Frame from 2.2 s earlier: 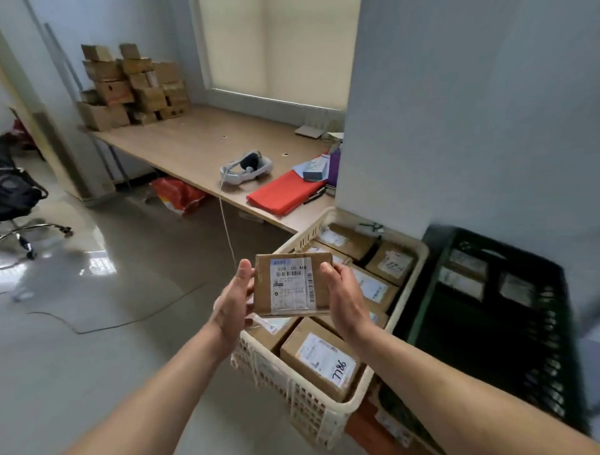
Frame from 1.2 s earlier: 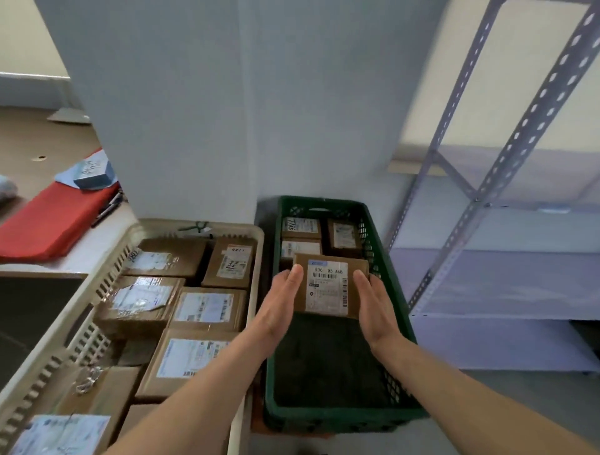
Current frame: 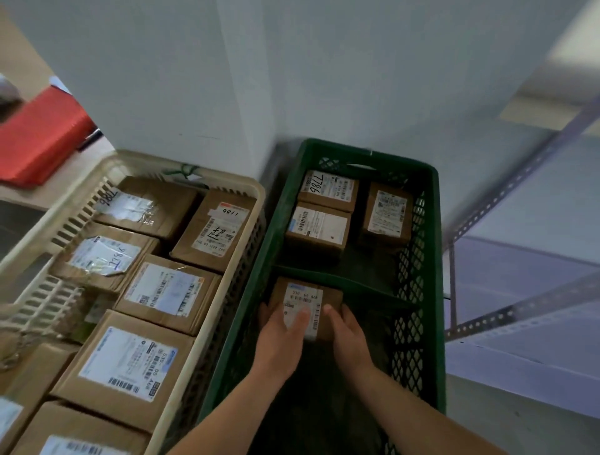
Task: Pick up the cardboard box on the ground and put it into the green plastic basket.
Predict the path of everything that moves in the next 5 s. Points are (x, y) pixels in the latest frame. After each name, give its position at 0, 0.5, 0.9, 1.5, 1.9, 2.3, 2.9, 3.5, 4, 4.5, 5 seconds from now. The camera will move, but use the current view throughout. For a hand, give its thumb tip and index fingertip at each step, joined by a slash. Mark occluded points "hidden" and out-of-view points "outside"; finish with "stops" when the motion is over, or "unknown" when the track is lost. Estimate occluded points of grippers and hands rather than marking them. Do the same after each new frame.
cardboard box with blue-and-white label: (306, 309) (303, 311) (304, 314) (196, 443) hidden hidden hidden hidden hidden hidden hidden
left hand: (303, 307)/(302, 300) (302, 290)/(301, 300) (302, 289)/(307, 304) (36, 331)/(78, 310) unknown
right hand: (325, 308)/(325, 302) (319, 297)/(318, 294) (325, 287)/(331, 281) (82, 309)/(88, 288) unknown

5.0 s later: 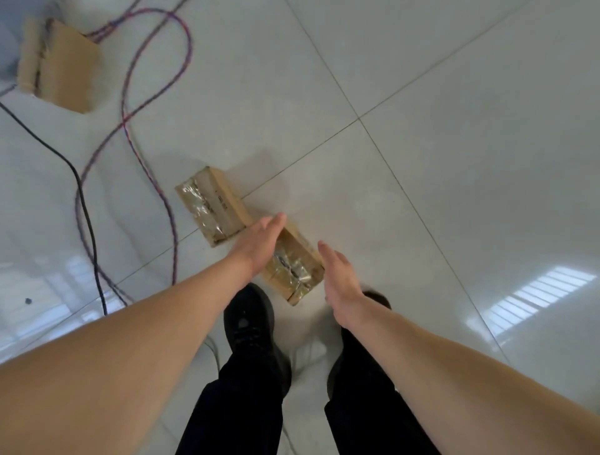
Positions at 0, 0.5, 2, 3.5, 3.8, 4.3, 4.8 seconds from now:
cardboard box marked 7786: (292, 264) (310, 232) hidden hidden hidden hidden hidden
right hand: (320, 239)/(319, 256) (344, 214)/(333, 226) unknown

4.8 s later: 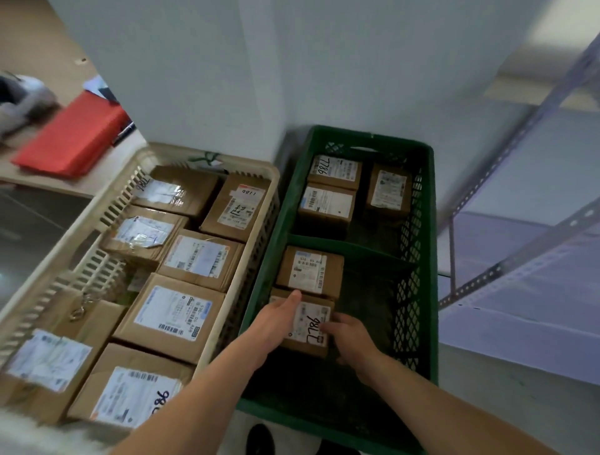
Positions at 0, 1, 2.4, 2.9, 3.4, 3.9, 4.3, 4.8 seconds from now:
cardboard box marked 7786: (304, 323) (230, 414) hidden hidden hidden hidden hidden hidden
left hand: (297, 290)/(296, 300) outside unknown
right hand: (323, 328)/(315, 320) (19, 439)/(70, 339) unknown

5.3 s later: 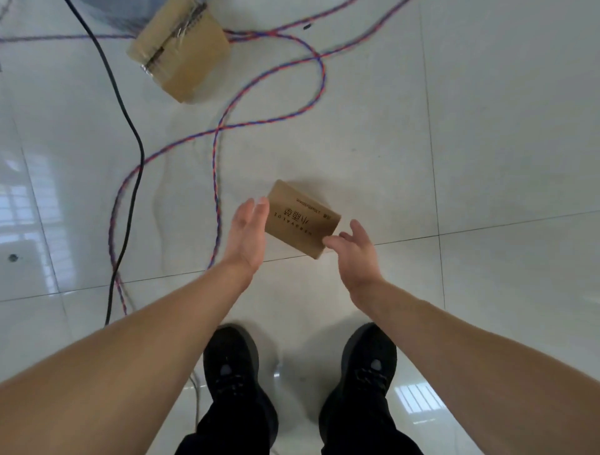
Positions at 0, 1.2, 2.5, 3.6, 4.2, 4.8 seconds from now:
cardboard box marked 8825: (301, 219) (302, 248) hidden hidden hidden hidden
left hand: (268, 189)/(271, 200) (247, 214)/(275, 229) unknown
right hand: (323, 243)/(341, 223) (340, 236)/(331, 246) unknown

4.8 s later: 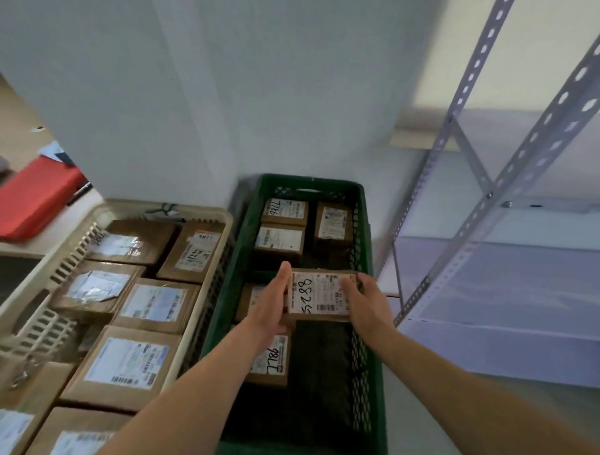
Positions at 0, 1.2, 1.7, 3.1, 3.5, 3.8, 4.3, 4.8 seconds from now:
cardboard box marked 8825: (321, 295) (322, 302) (314, 301) (256, 405) hidden hidden hidden hidden
left hand: (287, 265)/(312, 283) (307, 275)/(319, 289) (306, 274)/(302, 275) outside unknown
right hand: (345, 275)/(343, 282) (320, 321)/(328, 305) (312, 309)/(333, 280) outside unknown

